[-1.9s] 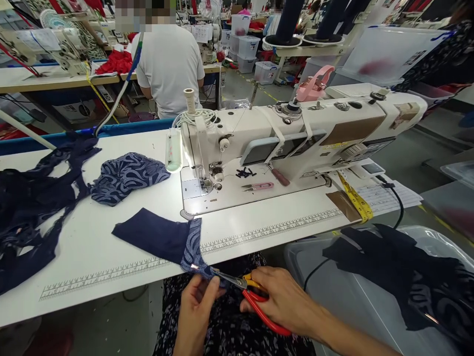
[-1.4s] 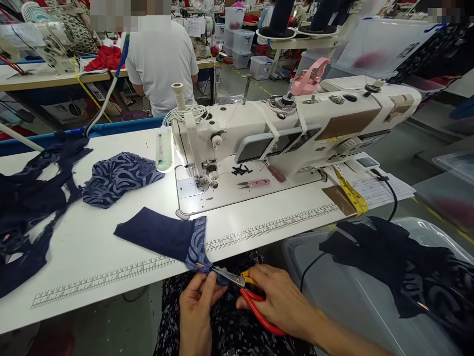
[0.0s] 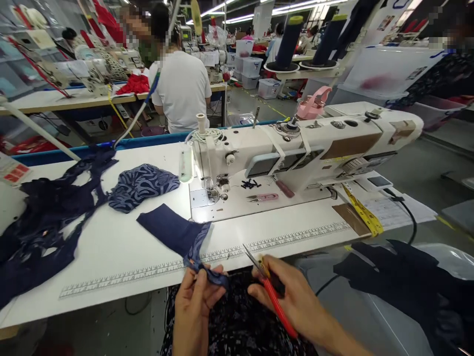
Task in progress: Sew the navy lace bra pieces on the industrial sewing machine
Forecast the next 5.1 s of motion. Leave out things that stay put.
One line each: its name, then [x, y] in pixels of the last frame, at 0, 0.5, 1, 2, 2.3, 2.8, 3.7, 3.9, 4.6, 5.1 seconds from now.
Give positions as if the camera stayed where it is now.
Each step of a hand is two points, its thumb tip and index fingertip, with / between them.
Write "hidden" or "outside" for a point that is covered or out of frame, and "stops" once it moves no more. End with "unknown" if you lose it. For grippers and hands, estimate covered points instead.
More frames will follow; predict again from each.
scissors with red and yellow handles: [267, 279] [192, 248] [203, 229] [231, 239] [233, 242] [230, 245] [238, 239] [247, 238] [246, 249] [249, 253]
navy bra band with lace trim: [191, 243] [162, 233] [165, 233] [172, 229] [172, 227] [173, 225] [174, 232] [178, 233] [179, 233] [186, 227]
left hand: [206, 264]/[207, 259] [155, 242]/[157, 237] [179, 241]/[180, 236] [200, 233]/[194, 237] [199, 232]/[192, 236] [201, 232]/[191, 236] [210, 237]/[211, 234] [216, 242]/[217, 237] [219, 246]/[220, 241] [214, 244]/[216, 243]
right hand: [245, 280]/[260, 279] [193, 263]/[195, 252] [203, 233]/[211, 229] [221, 244]/[236, 239] [225, 252]/[239, 241] [222, 252]/[244, 252] [231, 245]/[244, 238] [244, 257]/[255, 231] [242, 266]/[263, 253] [240, 264]/[258, 256]

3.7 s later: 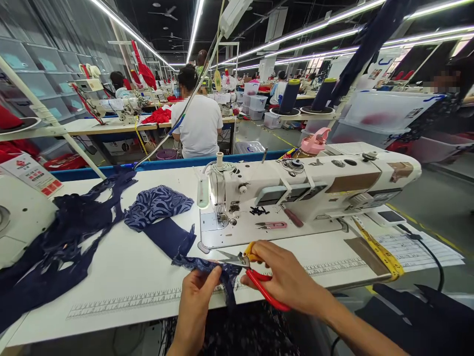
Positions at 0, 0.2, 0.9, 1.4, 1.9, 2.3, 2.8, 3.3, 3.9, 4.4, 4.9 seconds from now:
scissors with red and yellow handles: [250, 268] [257, 268] [256, 281] [258, 287] [257, 291] [254, 292] [316, 244] [327, 234] stops
navy bra band with lace trim: [187, 255] [194, 256] [197, 254] [210, 247] [218, 244] [219, 244] [207, 252] [205, 276] [196, 275] [201, 255] [205, 253]
left hand: [221, 264]/[221, 261] [226, 270]/[227, 265] [229, 274]/[229, 269] [225, 272]/[226, 271] [229, 271]/[230, 281] [231, 273]/[234, 285] [209, 264]/[209, 261] [212, 265]/[216, 260] [152, 255]/[161, 251] unknown
right hand: [241, 274]/[254, 267] [254, 288]/[265, 261] [252, 299]/[274, 286] [250, 297]/[268, 290] [247, 301]/[266, 299] [245, 302]/[262, 298] [315, 246]/[317, 242] [233, 307]/[231, 294] unknown

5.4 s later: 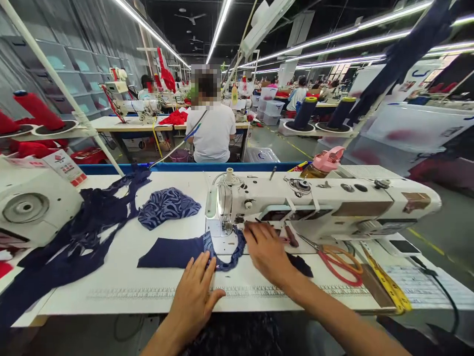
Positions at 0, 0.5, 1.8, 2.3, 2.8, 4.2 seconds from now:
navy bra band with lace trim: [221, 261] [235, 238] hidden [155, 240] [155, 240] [238, 236]
navy lace bra cup: [167, 208] [167, 208] [140, 177] [152, 224] [137, 230] [141, 255]
navy lace bra cup: hidden hidden [146, 204] [160, 225] [179, 255] [203, 259]
left hand: [221, 285]/[218, 256] [225, 258]/[228, 239] [111, 163]/[120, 168] [81, 214]/[101, 210] [109, 218]/[113, 217] [214, 234]/[213, 238]
right hand: [251, 241]/[239, 234] [232, 245]/[232, 245] unknown

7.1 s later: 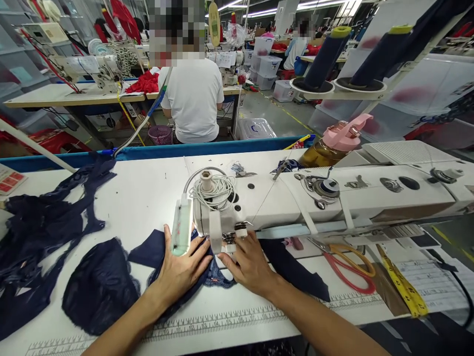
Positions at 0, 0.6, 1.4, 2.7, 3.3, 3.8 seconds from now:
navy bra band with lace trim: [220, 277] [221, 279] [229, 280] [231, 299] [233, 289] [234, 288]
navy lace bra cup: [178, 280] [177, 280] [176, 278] [181, 268] [176, 262] [174, 258]
left hand: [207, 255]/[214, 240] [206, 257]/[215, 243] [201, 284]/[208, 260] [199, 270]/[213, 264] [203, 261]/[215, 254] [202, 256]/[214, 250]
right hand: [223, 251]/[224, 248] [232, 243]/[225, 239] [273, 273]/[252, 266] [228, 277]/[216, 281] [234, 272]/[214, 268] [234, 268]/[213, 262]

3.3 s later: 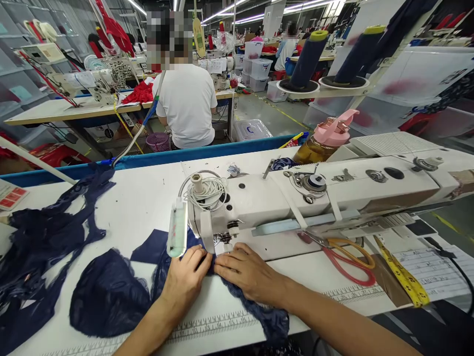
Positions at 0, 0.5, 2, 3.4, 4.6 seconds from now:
navy bra band with lace trim: [233, 289] [234, 288] [226, 293] [223, 297] [209, 295]
navy lace bra cup: [176, 265] [173, 262] [184, 257] [188, 249] [188, 249]
left hand: [202, 262]/[214, 255] [201, 258]/[213, 252] [203, 258]/[213, 255] [203, 273]/[216, 260] [204, 270]/[215, 259]
right hand: [234, 272]/[214, 269] [234, 268]/[213, 263] [233, 276]/[213, 267] [238, 286]/[216, 281] [237, 282]/[215, 274]

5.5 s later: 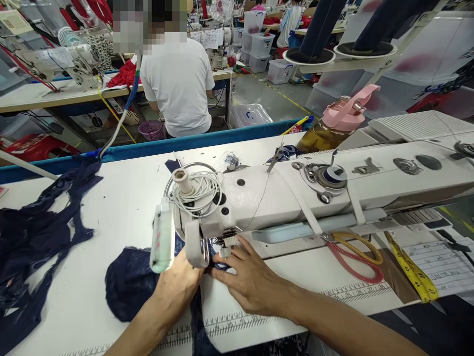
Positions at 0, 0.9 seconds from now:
navy bra band with lace trim: [197, 302] [188, 246]
navy lace bra cup: [179, 247] [143, 221]
left hand: [193, 257]/[209, 248] [178, 248]/[178, 228]
right hand: [228, 281]/[211, 272] [212, 285]/[204, 262]

